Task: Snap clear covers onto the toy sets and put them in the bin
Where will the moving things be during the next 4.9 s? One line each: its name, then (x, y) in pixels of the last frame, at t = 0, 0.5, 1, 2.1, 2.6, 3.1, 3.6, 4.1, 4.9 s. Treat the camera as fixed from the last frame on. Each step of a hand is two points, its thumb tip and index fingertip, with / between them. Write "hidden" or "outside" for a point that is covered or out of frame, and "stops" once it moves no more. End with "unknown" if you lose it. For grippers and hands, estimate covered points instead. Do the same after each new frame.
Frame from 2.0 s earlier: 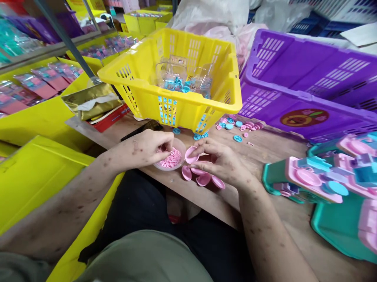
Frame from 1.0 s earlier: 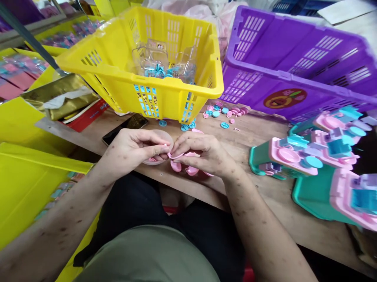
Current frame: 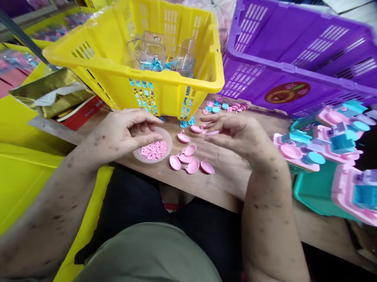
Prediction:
pink oval toy dish: (211, 132) (206, 155) hidden hidden hidden hidden hidden hidden hidden
pink oval toy dish: (196, 129) (196, 131) (172, 147) (172, 149) (172, 149) (170, 147) (172, 146) (177, 139) hidden
bunch of pink oval toy dishes: (190, 161) (190, 161) (190, 161) (190, 161) (190, 161) (190, 161) (190, 161) (190, 161) (202, 159)
left hand: (164, 141)/(163, 131) (151, 144)/(149, 144) (150, 145)/(147, 149) (149, 143)/(152, 144) (148, 141)/(159, 141) (161, 137)/(164, 138) (172, 139)/(165, 138) (175, 135)/(173, 131) (197, 144)/(204, 135)
right hand: (201, 141)/(203, 140) (194, 131)/(196, 130) (175, 152)/(174, 150) (170, 156)/(172, 154) (170, 157)/(173, 154) (171, 155)/(170, 151) (172, 153)/(170, 151) (180, 142)/(180, 141) (215, 154)/(212, 138)

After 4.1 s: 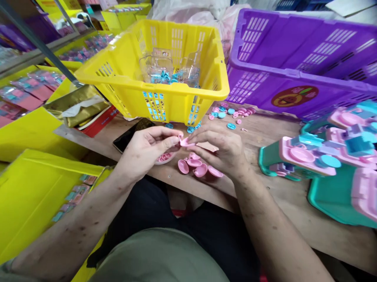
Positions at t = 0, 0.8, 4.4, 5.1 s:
pink and teal toy set: (297, 159) (297, 159) (321, 164) (241, 173)
bunch of pink oval toy dishes: (198, 165) (210, 162) hidden hidden
left hand: (185, 140)/(182, 135) (205, 148)/(211, 139) (300, 175)/(312, 137) (235, 200)/(234, 151)
right hand: (189, 146)/(189, 145) (223, 158)/(219, 142) unknown

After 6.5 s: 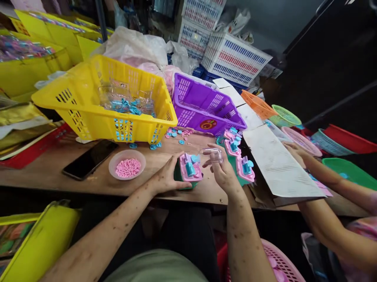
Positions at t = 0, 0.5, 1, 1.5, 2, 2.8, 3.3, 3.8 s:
clear plastic cover: (212, 157) (209, 173) (191, 162) (216, 164) (205, 154) (189, 164) stops
right hand: (212, 152)/(208, 146) (213, 172)/(213, 161) (201, 156)/(200, 148) (218, 155)/(213, 152) (207, 148)/(200, 134) (180, 157)/(173, 147) (180, 158)/(173, 149) (183, 157)/(177, 150)

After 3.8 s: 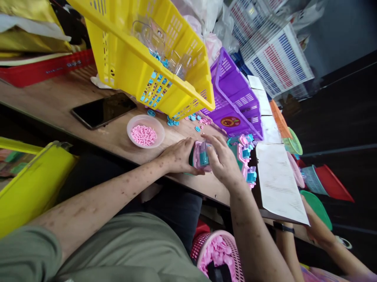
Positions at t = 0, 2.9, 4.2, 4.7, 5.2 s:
pink and teal toy set: (250, 176) (217, 182) (218, 178) stops
clear plastic cover: (204, 155) (204, 140) stops
clear plastic cover: hidden (223, 148) (270, 182) (228, 176) (229, 178)
right hand: (209, 147)/(202, 137) (226, 157)/(221, 142) (263, 191)/(270, 171) (224, 177)/(230, 164) (232, 176)/(229, 163)

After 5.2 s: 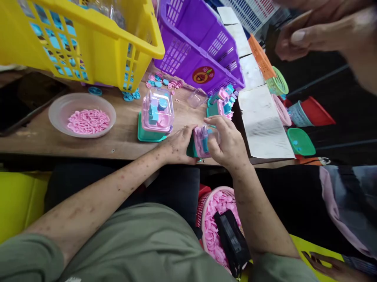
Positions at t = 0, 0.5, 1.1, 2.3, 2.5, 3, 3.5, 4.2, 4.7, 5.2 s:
pink and teal toy set: (201, 143) (202, 143) (202, 144) (171, 111) stops
pink and teal toy set: (221, 109) (221, 109) (221, 109) (221, 109) (221, 109) (221, 109) (223, 113) (217, 119) (209, 130) (206, 141)
clear plastic cover: (206, 140) (206, 140) (205, 141) (173, 102) stops
clear plastic cover: (196, 98) (196, 98) hidden (198, 95) (209, 122) (223, 142) (251, 159) (218, 153) (215, 146) (210, 137)
left hand: (196, 160)/(200, 127) (196, 160)/(200, 130) (196, 165)/(201, 128) (185, 178)/(198, 177) (187, 169)/(205, 147) (236, 150)/(229, 135) (218, 127)/(225, 101) (211, 129)/(216, 110) (206, 144)/(205, 115) (202, 157)/(203, 126)
right hand: (209, 137)/(202, 123) (207, 136)/(199, 125) (210, 135)/(203, 124) (195, 88)/(193, 89) (227, 124)/(217, 126) (241, 146)/(245, 126) (295, 168)/(273, 153) (232, 150)/(222, 144) (215, 147)/(228, 134) (205, 138)/(207, 111)

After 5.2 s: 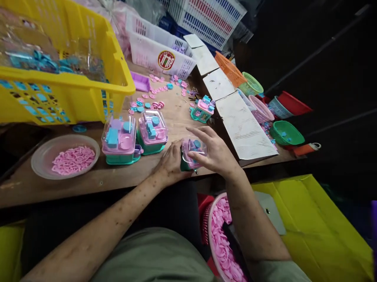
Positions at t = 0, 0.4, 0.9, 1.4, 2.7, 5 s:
pink and teal toy set: (192, 154) (195, 155) (195, 155) (194, 156) (191, 157) (175, 157)
pink and teal toy set: (203, 110) (203, 110) (203, 110) (203, 110) (203, 110) (215, 156)
clear plastic cover: (195, 150) (191, 152) (194, 152) (192, 152) (194, 151) (179, 149)
left hand: (193, 170)/(186, 141) (192, 172)/(186, 142) (191, 173)/(186, 142) (191, 174)/(186, 142) (179, 168)/(180, 141) (203, 191)/(199, 153)
right hand: (185, 155)/(185, 129) (195, 145)/(182, 131) (194, 146)/(186, 137) (192, 148)/(183, 139) (195, 139)/(193, 129) (215, 150)/(206, 136)

